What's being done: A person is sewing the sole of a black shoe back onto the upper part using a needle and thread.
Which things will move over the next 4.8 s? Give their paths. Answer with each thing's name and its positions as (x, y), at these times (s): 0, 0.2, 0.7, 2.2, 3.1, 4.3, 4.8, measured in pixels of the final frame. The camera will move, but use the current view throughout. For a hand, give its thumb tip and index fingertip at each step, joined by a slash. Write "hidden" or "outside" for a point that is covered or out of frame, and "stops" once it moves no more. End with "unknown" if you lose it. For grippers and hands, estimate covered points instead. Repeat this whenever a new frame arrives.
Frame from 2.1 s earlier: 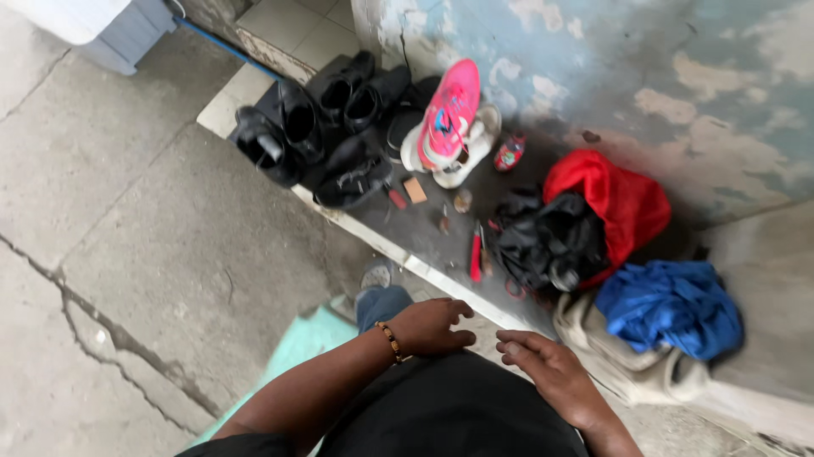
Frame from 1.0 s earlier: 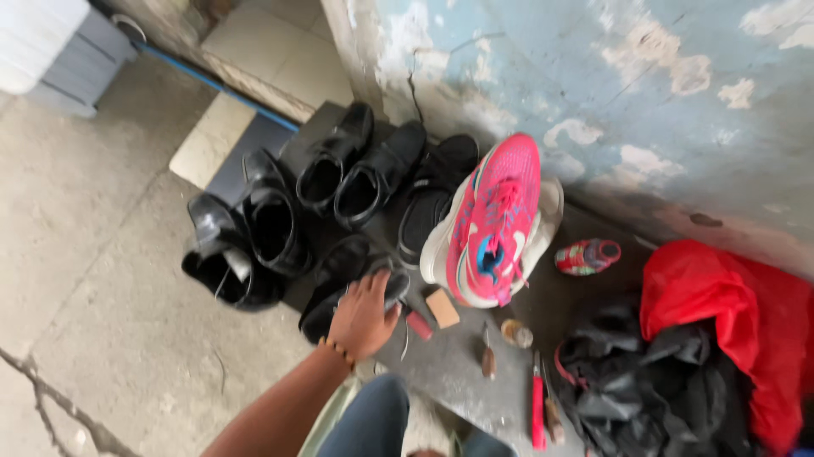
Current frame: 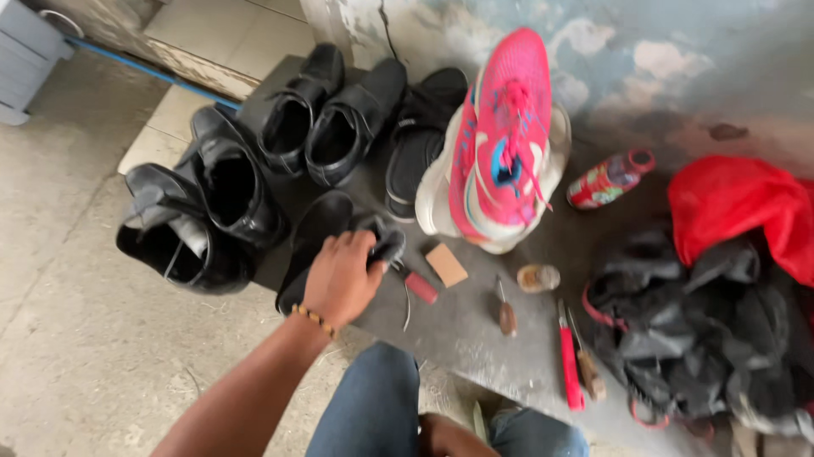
black fabric shoe with strap: (350, 264) (344, 239) (378, 236) (432, 315) (434, 325) stops
sewing awl with maroon handle: (418, 286) (418, 286) (410, 262) (491, 304) (484, 305) (481, 304) (497, 304)
white sewing thread: (407, 308) (407, 308) hidden (381, 294) (387, 257) (393, 258) (397, 260)
left hand: (382, 267)/(372, 253) (376, 232)/(367, 225) (391, 224)/(381, 228) (414, 250)/(417, 240) (431, 303)/(431, 282) (444, 303)/(450, 301) (438, 302)/(445, 301)

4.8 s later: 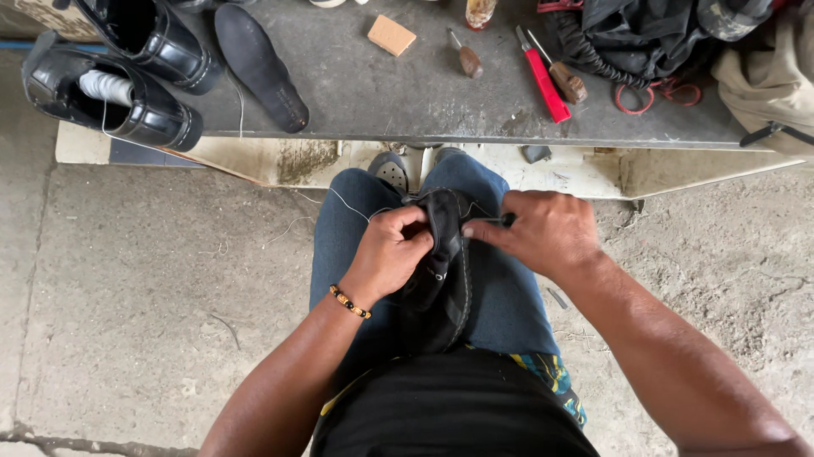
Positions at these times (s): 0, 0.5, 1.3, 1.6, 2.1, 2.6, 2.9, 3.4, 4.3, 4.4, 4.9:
sewing awl with maroon handle: (506, 221) (525, 233) (518, 236) (517, 238) (524, 246) (518, 237) (532, 243) (508, 231) (500, 235) (497, 236) (542, 230)
white sewing thread: (356, 209) (362, 214) (368, 214) (369, 216) (369, 216) (370, 215) (369, 216) (367, 211) (421, 224) (415, 221) (399, 215)
left hand: (431, 235)/(440, 230) (436, 238)/(441, 224) (420, 247)/(441, 220) (418, 247)/(438, 218) (408, 251)/(423, 221) (403, 253)/(418, 225) (402, 254)/(415, 227) (392, 247)/(366, 267) (407, 227)/(378, 230) (400, 225)/(369, 234) (370, 209)/(368, 202)
right hand: (471, 225)/(509, 221) (523, 216)/(509, 224) (499, 239)/(496, 225) (507, 241)/(503, 227) (513, 249)/(507, 237) (507, 240)/(502, 227) (527, 239)/(510, 235) (494, 236)/(492, 216) (466, 238)/(496, 244) (466, 240)/(496, 245) (500, 224)/(509, 211)

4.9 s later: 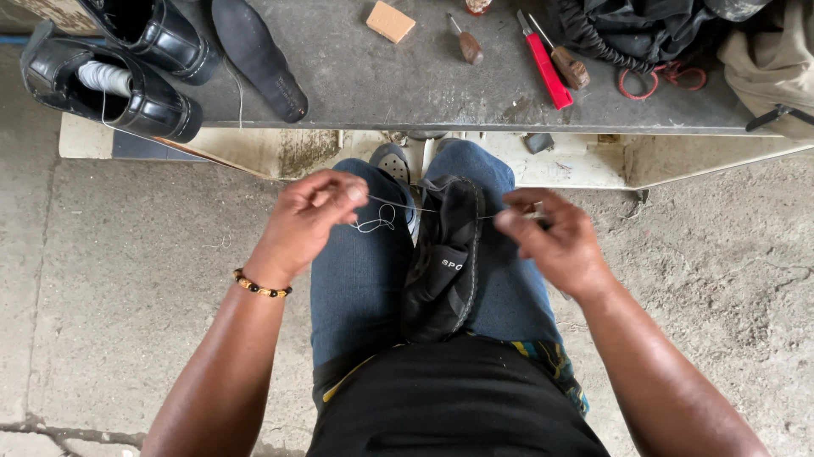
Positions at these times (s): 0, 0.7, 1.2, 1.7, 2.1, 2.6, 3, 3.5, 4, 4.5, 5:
sewing awl with maroon handle: (539, 220) (498, 219) (495, 217) (499, 218) (515, 219) (492, 233) (485, 229) (479, 226) (465, 223) (458, 220) (477, 218)
white sewing thread: (394, 206) (363, 191) (363, 191) (363, 191) (363, 191) (363, 191) (363, 191) (363, 191) (363, 191) (363, 191) (348, 192)
left hand: (365, 200)/(363, 193) (451, 229)/(439, 214) (440, 234)/(428, 211) (444, 217)/(442, 211) (466, 244)/(453, 235) (430, 230)/(432, 224) (431, 230)/(432, 226) (432, 235)/(428, 235) (436, 236)/(429, 238) (434, 234)/(428, 236) (406, 229)/(398, 213)
right hand: (496, 214)/(505, 201) (476, 224)/(473, 194) (475, 226)/(469, 193) (483, 223)/(477, 194) (507, 223)/(493, 207) (477, 240)/(462, 216) (474, 232)/(455, 215) (471, 228)/(464, 228) (470, 229)/(461, 232) (457, 225)/(450, 227) (460, 223)/(467, 210)

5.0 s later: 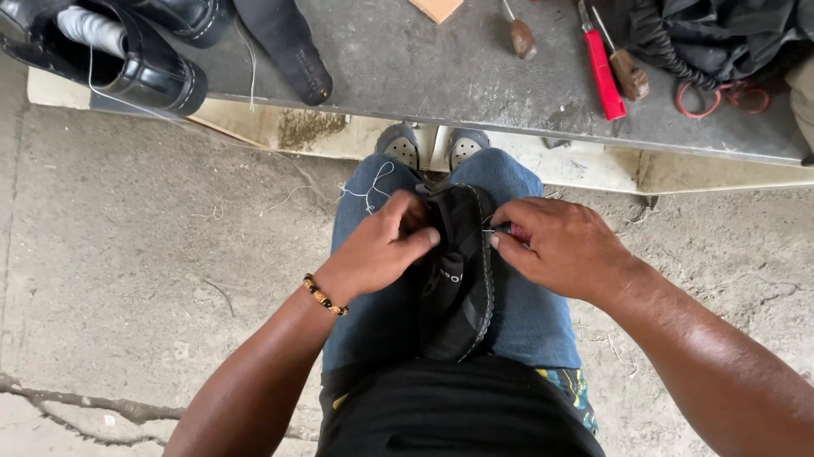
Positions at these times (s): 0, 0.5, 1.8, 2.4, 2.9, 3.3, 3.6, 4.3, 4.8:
sewing awl with maroon handle: (511, 232) (518, 234) (511, 236) (509, 235) (510, 237) (522, 240) (504, 240) (527, 250) (541, 238)
white sewing thread: (374, 190) (377, 191) (423, 251) (364, 207) (366, 206) (364, 208) (369, 206) stops
left hand: (433, 236)/(423, 215) (432, 254)/(431, 244) (403, 257)/(406, 257) (463, 237)/(466, 228) (462, 238)/(463, 234) (454, 240)/(459, 238) (460, 235)/(455, 235) (448, 236)/(442, 235) (450, 241)/(441, 240)
right hand: (493, 237)/(500, 222) (499, 236)/(506, 224) (501, 242)/(508, 230) (498, 242)/(512, 231) (500, 243)/(509, 232) (494, 242)/(529, 234) (495, 244)/(499, 243) (514, 253)/(515, 239) (536, 228)/(533, 224)

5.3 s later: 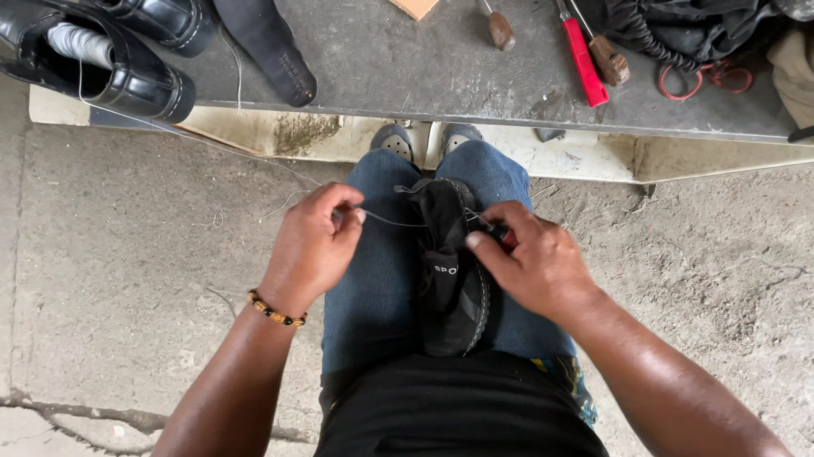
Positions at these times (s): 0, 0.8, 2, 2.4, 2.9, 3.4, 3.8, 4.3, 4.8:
sewing awl with maroon handle: (500, 234) (514, 226) (522, 225) (525, 222) (523, 217) (550, 232) (498, 226) (491, 224) (531, 219)
white sewing thread: (385, 221) (351, 212) (356, 211) (358, 211) (358, 212) (496, 212) (417, 231) (391, 215) (382, 200)
left hand: (361, 217)/(362, 204) (460, 235)/(463, 206) (478, 217)/(475, 210) (481, 214)/(475, 207) (480, 218)/(476, 209) (425, 228)/(438, 182) (404, 240)/(398, 226) (369, 218)/(338, 240) (381, 221)/(367, 192)
right hand: (475, 236)/(486, 219) (497, 229)/(496, 213) (500, 228)/(500, 205) (513, 223)/(509, 208) (499, 213)/(500, 201) (544, 205)/(535, 202) (468, 233)/(486, 213) (458, 235)/(493, 236) (487, 235)/(499, 211)

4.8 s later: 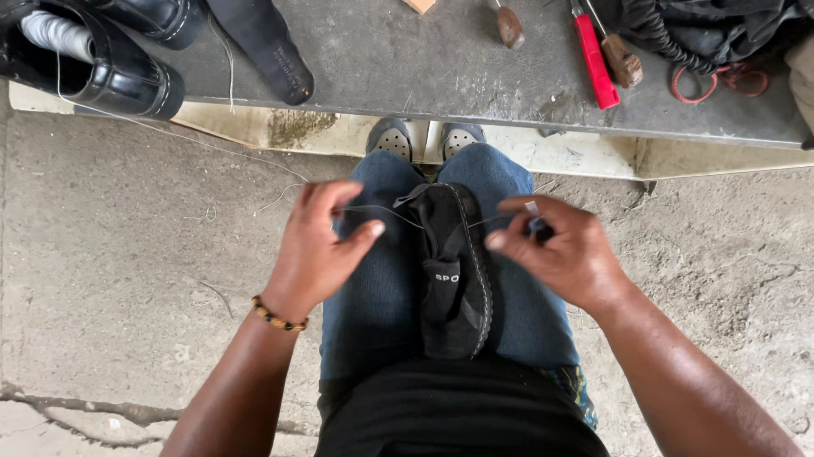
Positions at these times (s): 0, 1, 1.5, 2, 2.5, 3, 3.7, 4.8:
black fabric shoe with strap: (455, 270) (438, 258) (455, 249) (459, 251) (437, 249) (435, 242) (433, 239) (456, 250)
sewing awl with maroon handle: (538, 226) (592, 64) (601, 57) (564, 227) hidden hidden (516, 253) (569, 253)
red utility knife: (594, 55) (589, 34) (584, 41) (489, 237) (427, 277) (433, 271) (430, 261) (508, 247)
white sewing thread: (384, 209) (284, 227) (284, 227) (284, 227) (284, 227) (383, 258) (378, 257) (269, 241)
left hand: (382, 227)/(367, 196) (374, 233)/(378, 210) (379, 221)/(376, 214) (383, 213)/(374, 213) (390, 224)/(370, 206) (379, 266)/(386, 257) (360, 264)/(380, 253) (386, 242)/(391, 218)
right hand: (491, 242)/(504, 216) (574, 78)/(603, 64) (589, 82)/(611, 55) (522, 233)/(510, 198) (475, 280)/(456, 259) (478, 279)/(458, 256) (468, 276)/(448, 248) (534, 255)/(528, 214)

